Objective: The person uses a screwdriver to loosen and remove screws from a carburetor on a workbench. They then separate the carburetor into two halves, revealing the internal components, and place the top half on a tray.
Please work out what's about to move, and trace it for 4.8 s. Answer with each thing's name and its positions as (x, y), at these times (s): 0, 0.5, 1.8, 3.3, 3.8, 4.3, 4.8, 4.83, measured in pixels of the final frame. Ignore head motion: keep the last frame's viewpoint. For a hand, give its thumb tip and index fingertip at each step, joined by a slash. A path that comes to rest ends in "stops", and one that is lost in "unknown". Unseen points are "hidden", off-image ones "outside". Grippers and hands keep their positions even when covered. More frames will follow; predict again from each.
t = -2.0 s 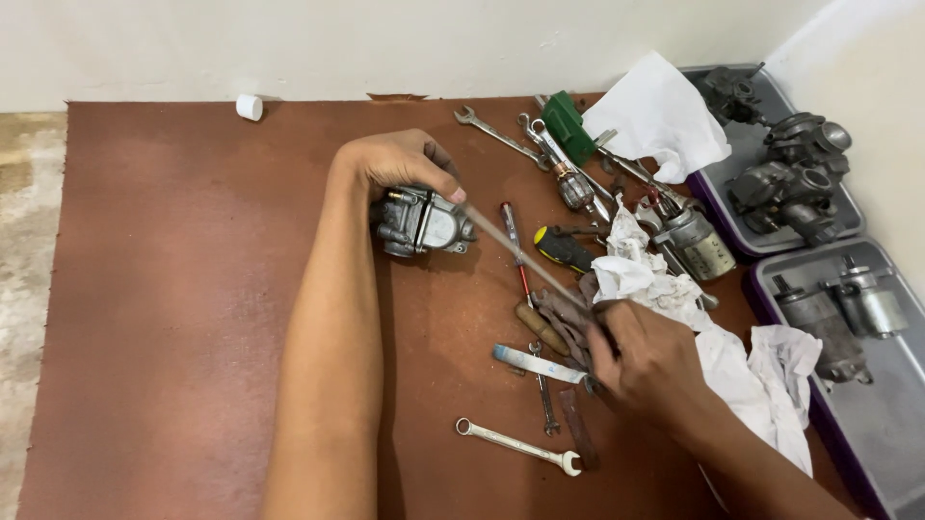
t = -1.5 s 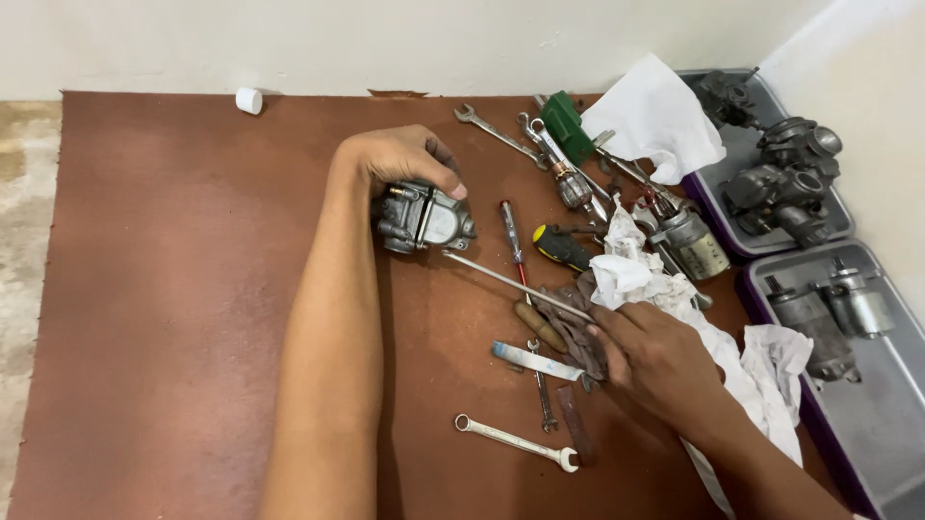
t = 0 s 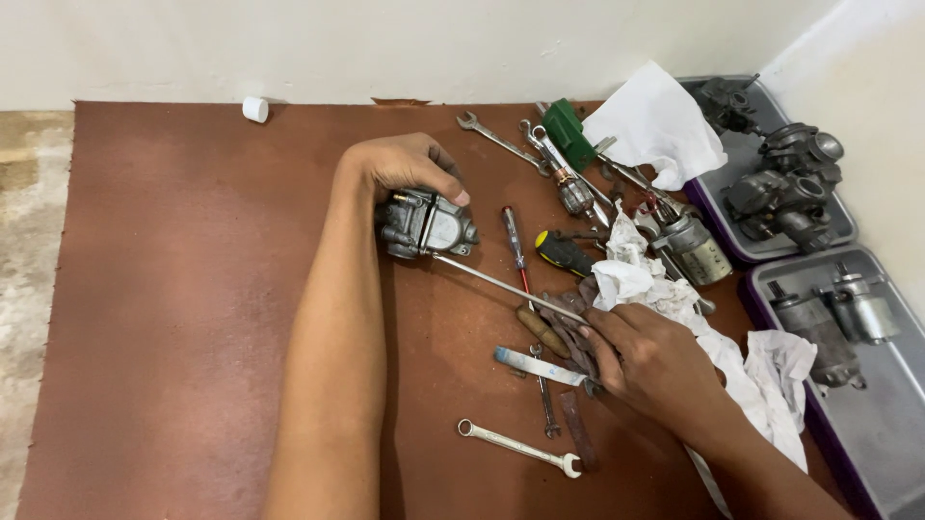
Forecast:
long screwdriver with red and black handle: (567, 313) (579, 308) (556, 308) (553, 309) (559, 305) (553, 299) (546, 296) (546, 297)
right hand: (598, 334)/(591, 313) (595, 318)/(602, 310) (573, 317)/(581, 334) (567, 318)/(561, 305) (575, 316)/(571, 295) (559, 299)/(565, 297) (551, 297)/(562, 310) (548, 297)/(559, 306)

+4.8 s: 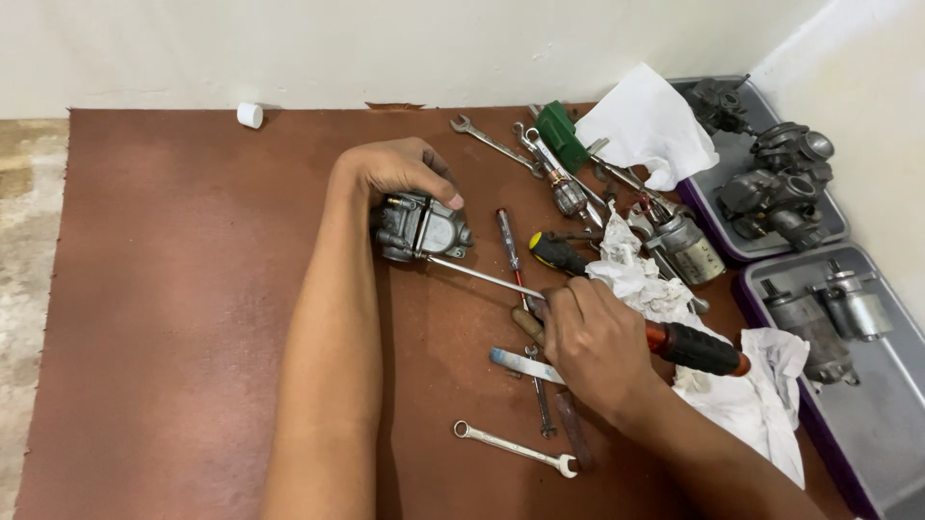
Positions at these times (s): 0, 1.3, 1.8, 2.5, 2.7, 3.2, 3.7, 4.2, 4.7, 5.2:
long screwdriver with red and black handle: (541, 295) (520, 293) (514, 293) (507, 287) (507, 288) (513, 291) (513, 309) (670, 370) stops
gray metal carburetor float bowl cover: (445, 231) (444, 233) (445, 230) (444, 232) (441, 232) (438, 233) (440, 229) (447, 209) (460, 188) (455, 193)
left hand: (452, 205)/(448, 197) (451, 209)/(446, 200) (455, 206)/(449, 197) (454, 214)/(449, 203) (456, 211)/(454, 199) (450, 210)/(445, 201) (447, 211)/(439, 199) (467, 186)/(448, 185) (472, 207)/(440, 175) (458, 219)/(429, 176)
right hand: (543, 295)/(553, 304) (520, 292)/(538, 308) (504, 290)/(521, 292) (509, 284)/(515, 284) (503, 285)/(509, 282) (517, 289)/(519, 288) (503, 303)/(507, 298) (478, 225)/(477, 224) (494, 196)/(495, 195) (480, 227)/(476, 222)

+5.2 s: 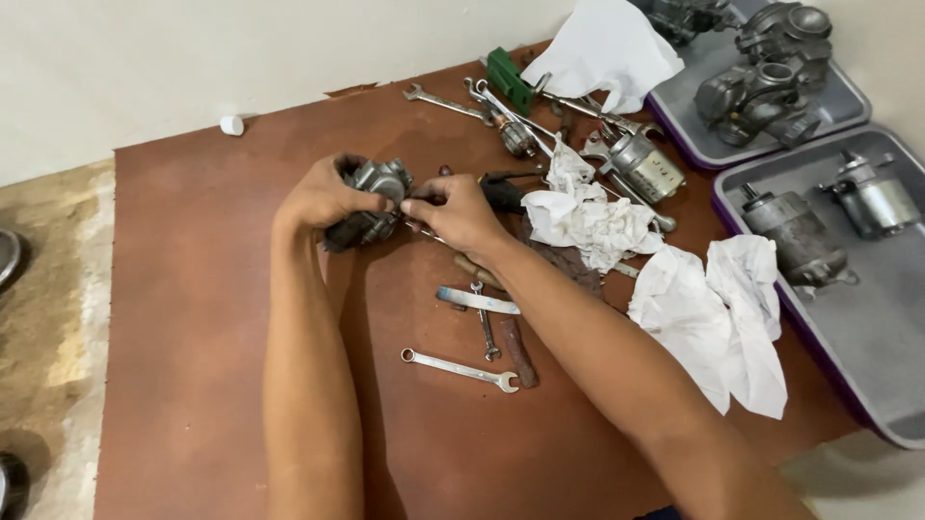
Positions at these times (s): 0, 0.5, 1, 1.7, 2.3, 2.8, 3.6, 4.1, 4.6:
carburetor body with orange floats: (358, 215) (361, 224) (356, 226) (363, 225) (363, 225) (365, 220) (365, 223) (354, 232) (346, 243)
gray metal carburetor float bowl cover: (386, 183) (391, 189) (390, 190) (396, 190) (402, 182) (418, 165) (431, 180) (439, 181) (439, 181)
left hand: (391, 205)/(371, 172) (397, 217)/(375, 178) (399, 208)/(377, 178) (398, 191)/(381, 179) (383, 174)/(374, 177) (361, 149)/(376, 177) (330, 139)/(372, 179) (313, 166)/(374, 189) (305, 206)/(362, 200)
right hand: (408, 209)/(409, 205) (412, 211)/(408, 211) (408, 213)/(406, 218) (413, 211)/(411, 210) (420, 198)/(417, 203) (432, 182)/(428, 186) (433, 210)/(447, 207) (411, 240)/(405, 227) (380, 248)/(389, 228)

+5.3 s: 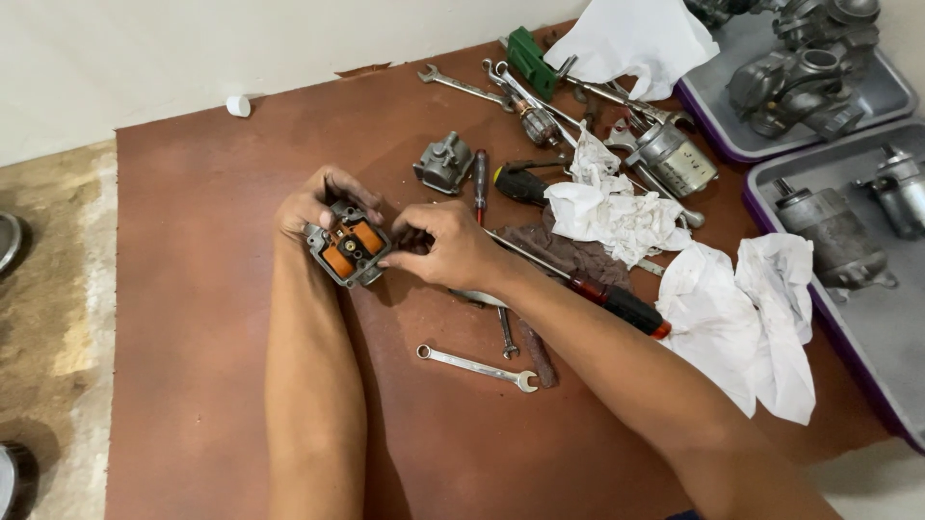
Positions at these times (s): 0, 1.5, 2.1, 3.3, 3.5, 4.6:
carburetor body with orange floats: (348, 246) (350, 254) (370, 242) (385, 236) stops
left hand: (322, 223)/(372, 199) (343, 224)/(376, 206) (366, 196)/(390, 188) (348, 159)/(400, 153) (345, 157)/(399, 151) (370, 160)/(404, 154)
right hand: (384, 260)/(394, 238) (387, 273)/(397, 255) (407, 267)/(429, 251) (478, 242)/(482, 226) (590, 180)/(586, 162) (810, 120)/(858, 56)

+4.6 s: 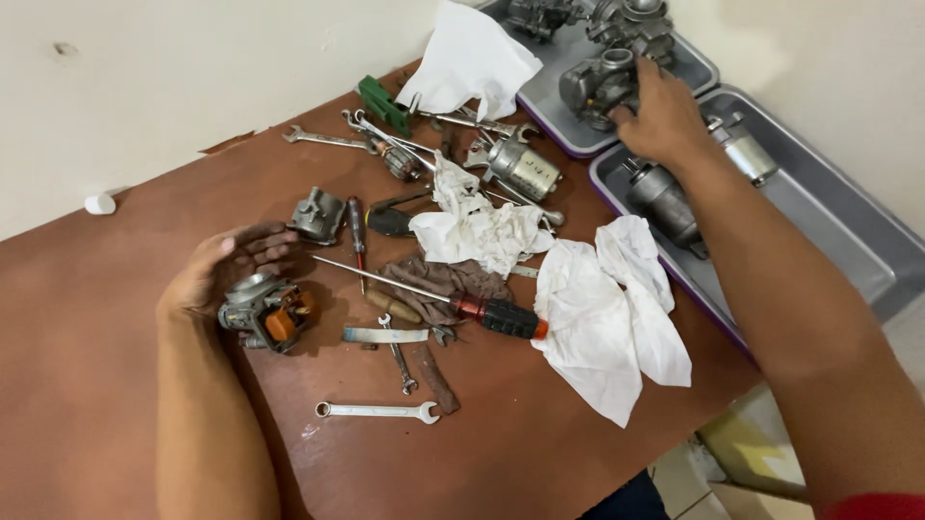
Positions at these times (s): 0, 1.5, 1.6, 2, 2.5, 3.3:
large gray carburetor with black hose: (603, 87) (432, 266) (433, 264) (520, 143) (530, 144) (522, 164)
left hand: (231, 243)/(279, 226) (198, 240)/(244, 212) (197, 239)/(243, 212) (196, 235)/(243, 209) stops
right hand: (624, 116)/(641, 58) (506, 265)/(472, 250) (508, 263)/(473, 250) (577, 164)/(556, 146) (580, 158)/(567, 149) (546, 215)/(531, 202)

